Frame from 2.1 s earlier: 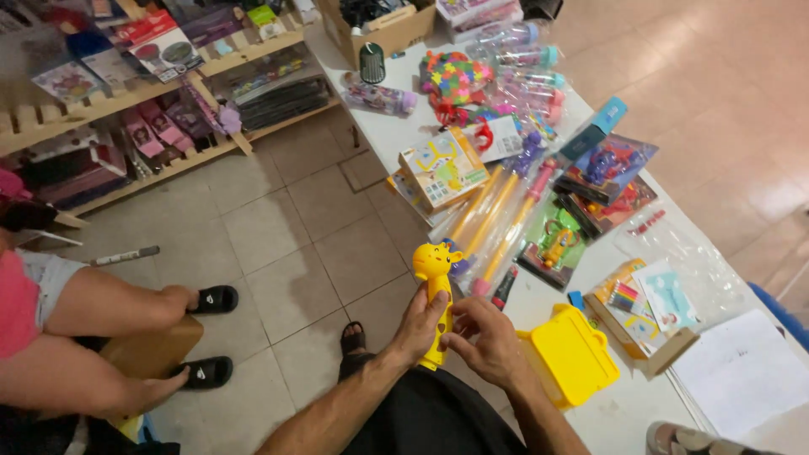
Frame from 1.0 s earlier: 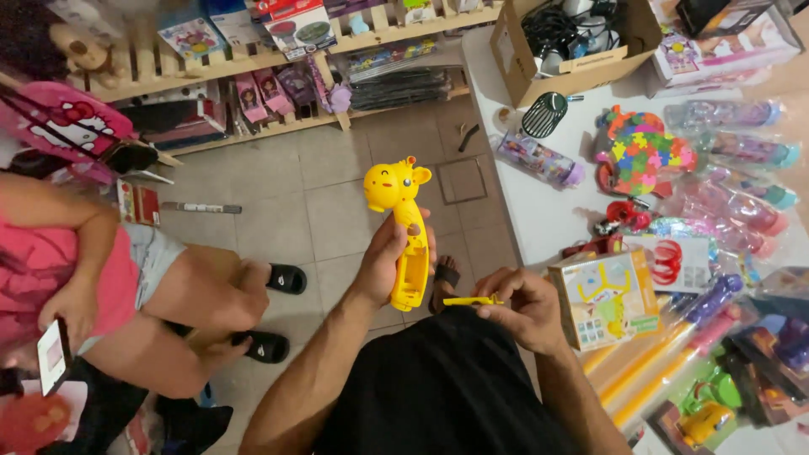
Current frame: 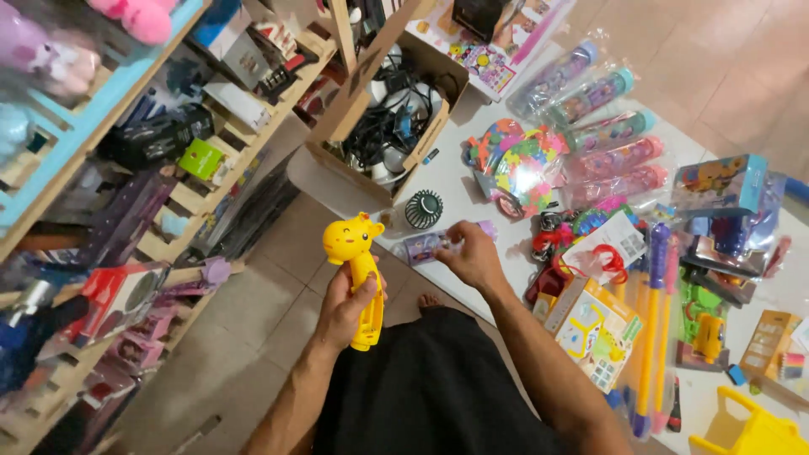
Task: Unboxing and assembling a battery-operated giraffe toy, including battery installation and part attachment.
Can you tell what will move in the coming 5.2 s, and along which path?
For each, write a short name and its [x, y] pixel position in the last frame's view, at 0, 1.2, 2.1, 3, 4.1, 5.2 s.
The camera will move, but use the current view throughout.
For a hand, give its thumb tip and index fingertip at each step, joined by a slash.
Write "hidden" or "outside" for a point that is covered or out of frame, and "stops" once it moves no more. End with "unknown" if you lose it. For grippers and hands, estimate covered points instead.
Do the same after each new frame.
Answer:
yellow giraffe toy: [363, 272] [383, 253] [427, 187] [441, 151] [436, 164] [467, 165]
yellow spotted battery cover: hidden [494, 251] [520, 240] stops
black and blue battery: hidden hidden hidden [479, 186] [461, 182] [479, 183]
purple-capped water bottle: [440, 244] [491, 190] stops
left hand: [372, 277]/[375, 260] [398, 259]/[391, 251] [420, 185]/[439, 179] [443, 159]/[436, 137] [426, 171]/[434, 151] [462, 181]/[470, 157]
right hand: [434, 254]/[451, 240] [458, 270]/[464, 270] [550, 200]/[550, 195] [481, 193]/[485, 172] [454, 187]/[460, 173] [476, 191]/[481, 183]

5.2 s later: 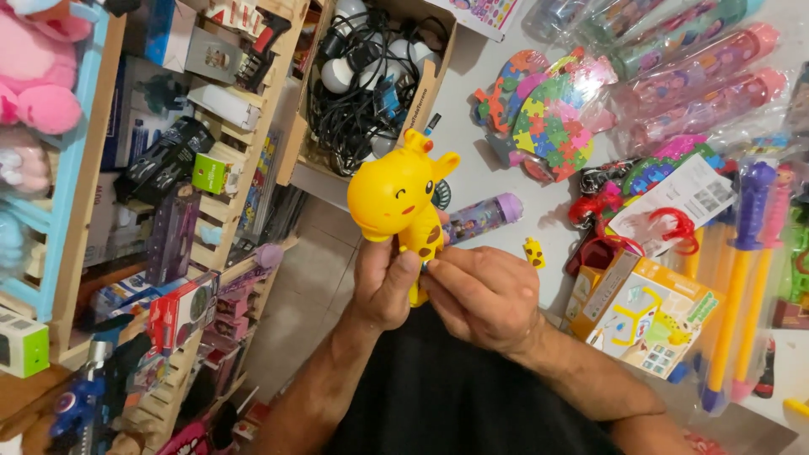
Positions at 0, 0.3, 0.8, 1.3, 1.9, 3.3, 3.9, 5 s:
yellow giraffe toy: [418, 227] [412, 213] [403, 190] [407, 191] [412, 194] [446, 258] [423, 223] [372, 253]
black and blue battery: [426, 265] [441, 283] [542, 240] [538, 243] [530, 244] [479, 315] [428, 283] [381, 295]
left hand: [409, 257]/[425, 210] [393, 236]/[415, 185] [386, 208]/[408, 163] [390, 209]/[407, 161] [397, 210]/[416, 167] [433, 293]/[462, 237] [411, 255]/[429, 199] [363, 268]/[382, 238]
right hand: [425, 273]/[426, 267] [442, 293]/[474, 288] [563, 234]/[589, 217] [558, 234]/[571, 214] [549, 233]/[552, 213] [481, 339]/[512, 326] [437, 295]/[447, 271] [444, 154]/[434, 142]

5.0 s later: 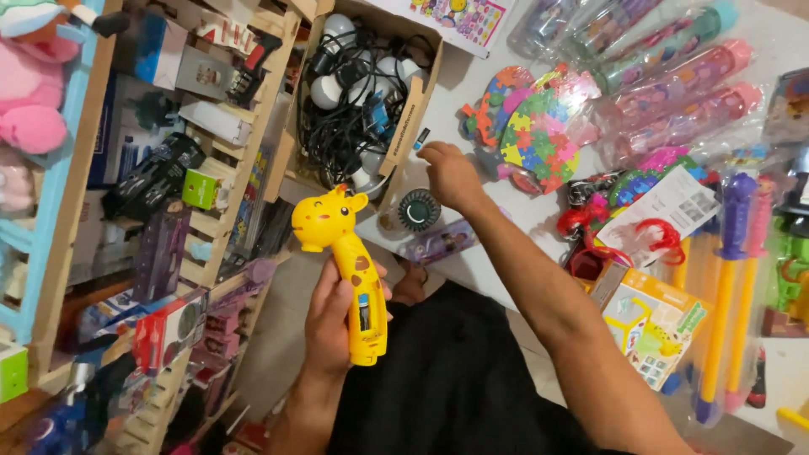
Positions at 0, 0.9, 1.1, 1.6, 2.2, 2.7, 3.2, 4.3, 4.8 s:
yellow giraffe toy: [355, 268] [386, 240] [372, 256] [301, 338] [261, 355] [265, 336] [281, 304] [333, 270] [321, 245]
black and blue battery: [364, 311] [383, 286] [364, 312] hidden hidden hidden hidden [330, 298] hidden
black and blue battery: [421, 139] [448, 283] [377, 324] [294, 392] [271, 400] [270, 381] [272, 364] [337, 298] hidden
multicolored animal jigsaw puzzle: [547, 129] [547, 129] [547, 129] [547, 129] [547, 129] [547, 129] [547, 129] [547, 129] [503, 113]
left hand: [345, 283]/[365, 252] [368, 245]/[398, 221] [357, 261]/[393, 230] [309, 337]/[340, 278] [272, 352]/[305, 286] [272, 337]/[308, 270] [282, 307]/[326, 248] [345, 303]/[347, 255] [336, 286]/[325, 241]
right hand: [430, 168]/[420, 157] [451, 284]/[469, 256] [378, 333]/[395, 319] [315, 369]/[326, 361] [297, 371]/[308, 369] [295, 351]/[308, 357] [302, 355]/[305, 336] [486, 209]/[506, 191] [497, 143]/[545, 123]

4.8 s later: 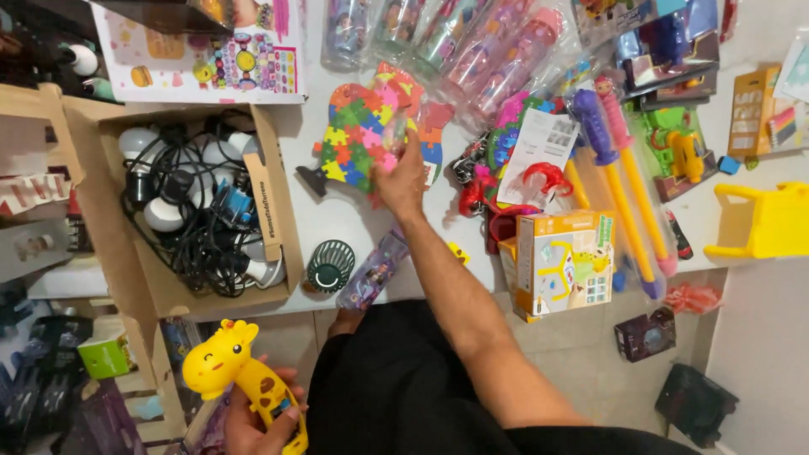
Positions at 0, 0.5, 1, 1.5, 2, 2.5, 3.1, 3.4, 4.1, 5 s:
yellow giraffe toy: [257, 383] [265, 370] [266, 373] [268, 379] [307, 350] [443, 276] [442, 249] stops
black and blue battery: hidden hidden hidden hidden [318, 380] [386, 322] [440, 276] stops
black and blue battery: hidden hidden hidden hidden [328, 378] [394, 320] [445, 276] stops
red and blue jigsaw puzzle: [427, 136] [421, 137] [409, 151] stops
black and white patterned toy: [469, 164] [469, 164] [476, 156] [455, 151] [452, 161] stops
stack of orange toy boxes: [565, 262] [565, 262] [565, 262] [565, 262] [565, 262] [565, 262] [577, 268] [576, 265] outside outside
left hand: [298, 403]/[263, 361] [304, 395]/[273, 347] [305, 394]/[272, 351] [305, 399]/[274, 355] [334, 378]/[316, 326] [450, 295]/[440, 274] [529, 298]/[505, 277] [576, 292]/[528, 263] [792, 262]/[712, 171] [598, 283]/[561, 266]
right hand: [375, 169]/[408, 127] [408, 149]/[444, 139] [457, 205]/[465, 181] [429, 191]/[428, 172] [395, 332]/[392, 312] [520, 404]/[522, 384] [609, 292]/[611, 276] [594, 282]/[590, 263] outside outside

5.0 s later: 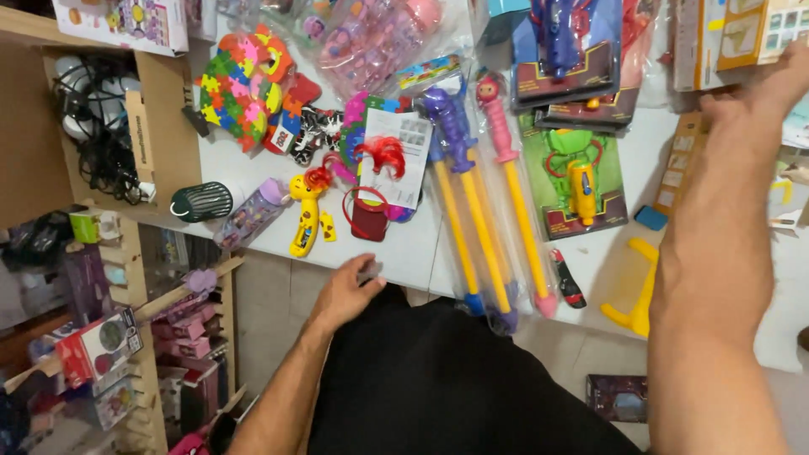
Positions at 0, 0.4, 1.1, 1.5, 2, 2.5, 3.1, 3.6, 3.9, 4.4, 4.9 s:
yellow giraffe toy: [308, 211] [308, 211] [308, 211] [308, 211] [308, 211] [308, 211] [308, 211] [308, 211] [310, 211] [230, 200] [193, 196]
black and blue battery: [302, 236] [302, 236] [302, 236] [302, 236] [302, 236] [302, 236] [302, 236] [283, 237] [269, 237] [238, 238] [202, 240]
black and blue battery: [307, 238] [307, 238] [307, 238] [307, 238] [307, 238] [307, 238] [307, 238] [288, 238] [273, 238] [241, 238] [205, 241]
black and blue battery: hidden hidden hidden [359, 186] [317, 177] [274, 169] [306, 217] [331, 254] [345, 275] [293, 258] [163, 268]
stack of orange toy boxes: [746, 38] [723, 18] stops
colorful pop-it toy with white label: [386, 154] [386, 154] [412, 191] [433, 176] [407, 176] [403, 188] [388, 195] stops
red headband with fuzzy horns: [367, 179] [362, 177] [420, 231] [439, 234] [398, 239] [291, 242] stops
left hand: [384, 282]/[372, 258] [375, 193]/[349, 180] [416, 247]/[411, 239] [378, 284]/[403, 231] [414, 198]/[418, 186] [290, 189]/[285, 167] [102, 166]/[72, 141] [287, 262]/[278, 245] [312, 243]/[301, 224] [204, 219]/[255, 200] [165, 216]/[207, 204]
right hand: outside/[796, 33] [567, 208]/[611, 197] [452, 239]/[446, 238] [469, 230]/[461, 229] [438, 220]/[429, 219] [428, 229]/[420, 226] [404, 260]/[414, 260] [349, 267]/[349, 267] [334, 287]/[341, 268] [286, 270]/[289, 242] [161, 277]/[162, 275]

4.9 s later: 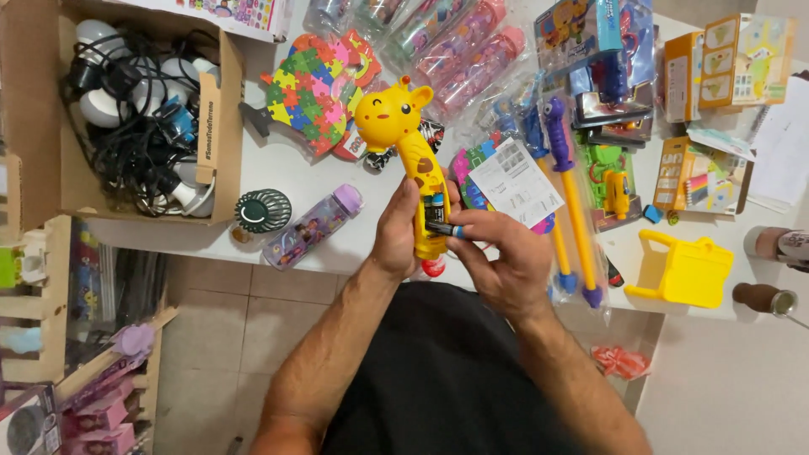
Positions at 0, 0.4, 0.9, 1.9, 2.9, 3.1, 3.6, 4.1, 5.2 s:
yellow giraffe toy: [420, 164] [429, 170] [445, 174] [423, 188] [438, 198] [441, 196] [438, 172] [332, 227] [310, 209]
black and blue battery: [429, 211] [438, 219] [446, 224] [432, 213] hidden hidden hidden hidden [327, 243]
black and blue battery: [439, 210] [448, 216] [458, 222] [440, 210] hidden hidden hidden hidden [337, 239]
black and blue battery: [445, 229] [445, 242] [449, 234] hidden hidden hidden [461, 209] [335, 267] [330, 248]
left hand: [407, 181]/[443, 171] [416, 190]/[454, 183] [433, 191]/[468, 185] [449, 220]/[422, 172] [433, 196]/[441, 172] [433, 195]/[448, 182] [438, 184]/[448, 160] [329, 235]/[348, 226] [295, 218]/[317, 202]
right hand: [442, 239]/[462, 231] [440, 249]/[442, 255] [439, 247]/[488, 192] [445, 252]/[443, 215] [469, 247]/[434, 245] [472, 246]/[439, 247] [469, 229]/[439, 223] [385, 239]/[385, 223] [383, 232]/[382, 228]

